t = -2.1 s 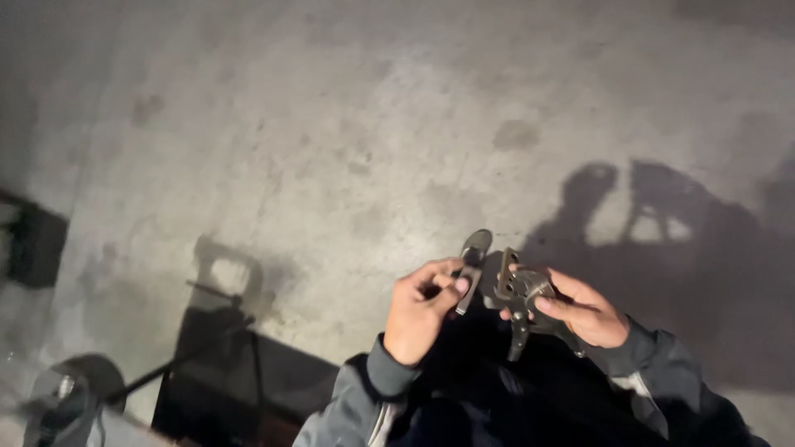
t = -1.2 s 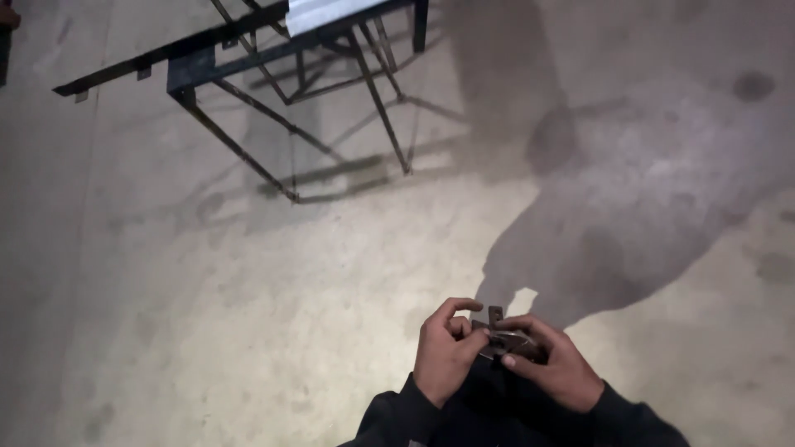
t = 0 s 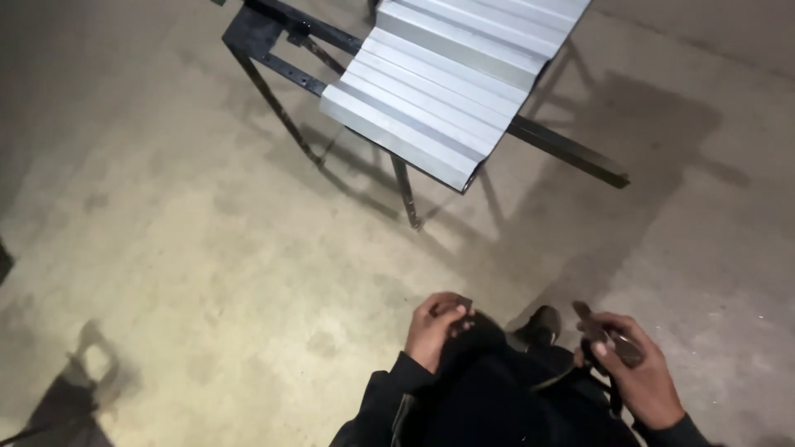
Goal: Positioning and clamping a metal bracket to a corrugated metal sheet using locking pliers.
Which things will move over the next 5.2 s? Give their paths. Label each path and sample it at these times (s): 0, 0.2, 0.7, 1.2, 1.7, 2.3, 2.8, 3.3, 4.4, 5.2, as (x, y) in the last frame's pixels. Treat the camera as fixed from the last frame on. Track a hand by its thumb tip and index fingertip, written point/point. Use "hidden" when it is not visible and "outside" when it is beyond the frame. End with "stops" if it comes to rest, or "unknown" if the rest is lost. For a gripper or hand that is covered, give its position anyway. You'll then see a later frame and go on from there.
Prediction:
small metal bracket: (461, 307) (440, 274) (443, 227) (446, 205) (453, 205) (457, 212) (456, 212) (453, 204) (456, 214) (454, 212)
locking pliers: (606, 345) (588, 316) (478, 272) (465, 249) (472, 244) (468, 236) (466, 233) (463, 230) (472, 235) (462, 242)
left hand: (461, 312)/(462, 297) (438, 281)/(440, 262) (451, 224)/(449, 239) (439, 199)/(443, 210) (450, 197)/(445, 199) (421, 227)/(435, 234) (445, 205)/(440, 212) (451, 193)/(445, 202) (448, 199)/(448, 208) (451, 192)/(447, 206)
right hand: (598, 348)/(592, 321) (595, 313)/(577, 292) (465, 284)/(463, 258) (459, 237)/(476, 236) (464, 229)/(468, 236) (470, 219)/(471, 226) (468, 216)/(469, 223) (465, 214)/(467, 221) (465, 215)/(476, 226) (456, 218)/(471, 241)

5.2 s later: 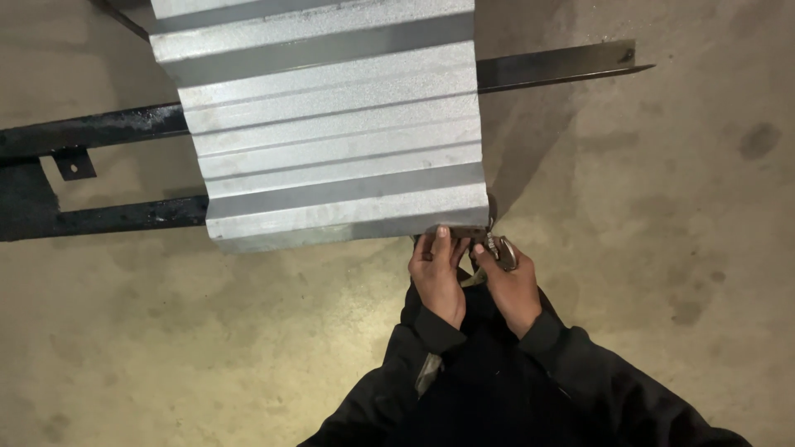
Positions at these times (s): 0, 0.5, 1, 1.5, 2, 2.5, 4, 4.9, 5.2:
small metal bracket: (461, 232) (462, 229) (468, 226) (476, 228) (490, 227) (486, 231) (473, 229) (474, 220) (474, 222)
locking pliers: (492, 256) (479, 249) (474, 249) (478, 250) (480, 258) (484, 270) (471, 268) stops
left hand: (449, 222)/(438, 222) (451, 226)/(440, 221) (457, 228)/(448, 222) (461, 232)/(447, 223) (448, 276)/(454, 259) (478, 321)/(482, 308) (479, 315)/(467, 303) (481, 309)/(466, 298) (481, 310)/(463, 297)
right hand: (473, 242)/(489, 238) (469, 232)/(460, 242) (468, 235)/(468, 233) (475, 235)/(476, 222) (483, 232)/(489, 220) (481, 236)/(477, 227) (464, 233)/(462, 227) (465, 230)/(469, 217) (464, 229)/(466, 220)

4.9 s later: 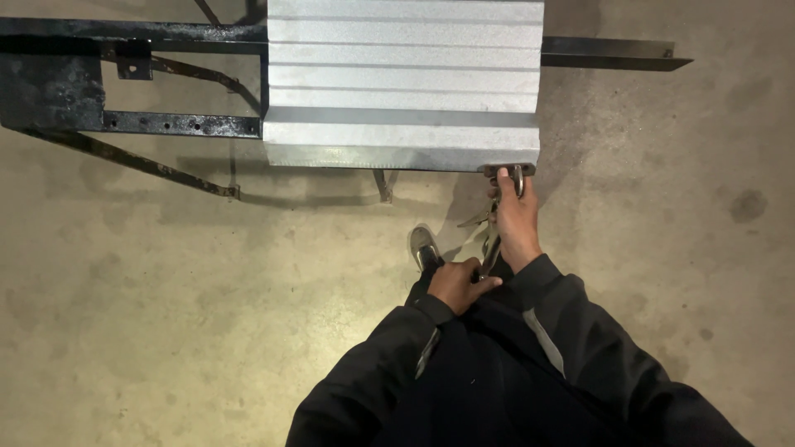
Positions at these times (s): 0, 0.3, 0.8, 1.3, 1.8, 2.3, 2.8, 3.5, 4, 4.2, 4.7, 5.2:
left hand: (496, 279)/(478, 275) (495, 282)/(474, 277) (499, 282)/(482, 273) (497, 278)/(485, 281) (494, 280)/(473, 278) (499, 281)/(483, 276) (499, 280)/(492, 283) (495, 280)/(480, 277) (499, 284)/(484, 275) (493, 281)/(483, 279) (494, 282)/(476, 274) (514, 264)/(477, 209)

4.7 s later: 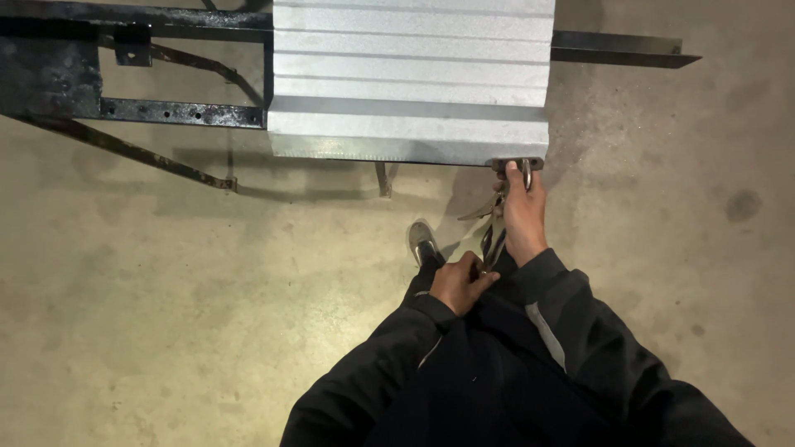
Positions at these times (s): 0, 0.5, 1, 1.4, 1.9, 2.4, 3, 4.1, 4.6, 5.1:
small metal bracket: (519, 164) (519, 165) (514, 168) (514, 167) (513, 170) (509, 173) (506, 174) (495, 179) (505, 176) (506, 176)
left hand: (496, 278)/(478, 270) (517, 260)/(480, 204) (513, 244)/(495, 206) (508, 244)/(493, 202) (509, 247)/(494, 203) (508, 247)/(491, 202) (510, 248)/(491, 204) (488, 196)/(486, 212) (483, 178)/(493, 167) (497, 174)/(492, 168)
right hand: (512, 162)/(507, 163) (513, 164)/(505, 168) (508, 168)/(505, 168) (508, 166)/(513, 164) (522, 161)/(517, 166) (528, 166)/(533, 170) (526, 165)/(523, 170) (515, 175)/(512, 175) stops

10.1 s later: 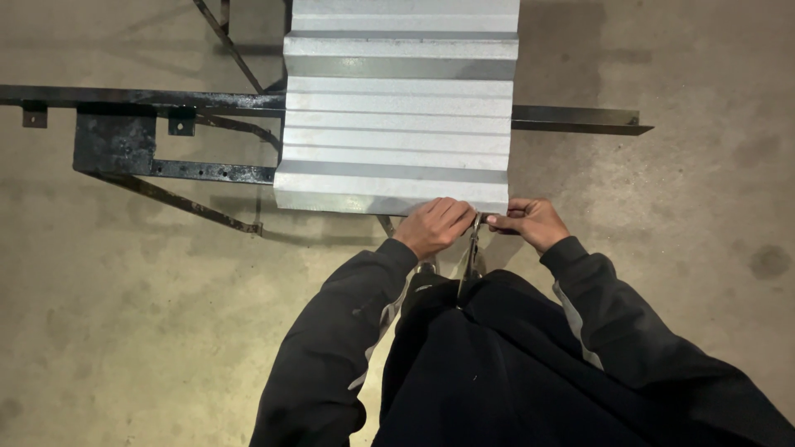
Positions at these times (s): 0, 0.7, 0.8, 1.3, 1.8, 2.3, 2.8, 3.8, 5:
small metal bracket: (481, 219) (481, 222) (481, 222) (479, 224) (479, 226) (480, 227) (477, 228) (479, 231) (465, 228)
locking pliers: (471, 257) (471, 257) (471, 257) (471, 257) (471, 257) (471, 257) (468, 257) (438, 269) (427, 238)
left hand: (470, 212)/(466, 210) (469, 218)/(466, 214) (469, 219)/(468, 214) (468, 221)/(467, 215) (468, 222)/(465, 217) (470, 223)/(466, 217) (487, 285)/(461, 255) (470, 284)/(456, 259) (443, 225)/(437, 227)

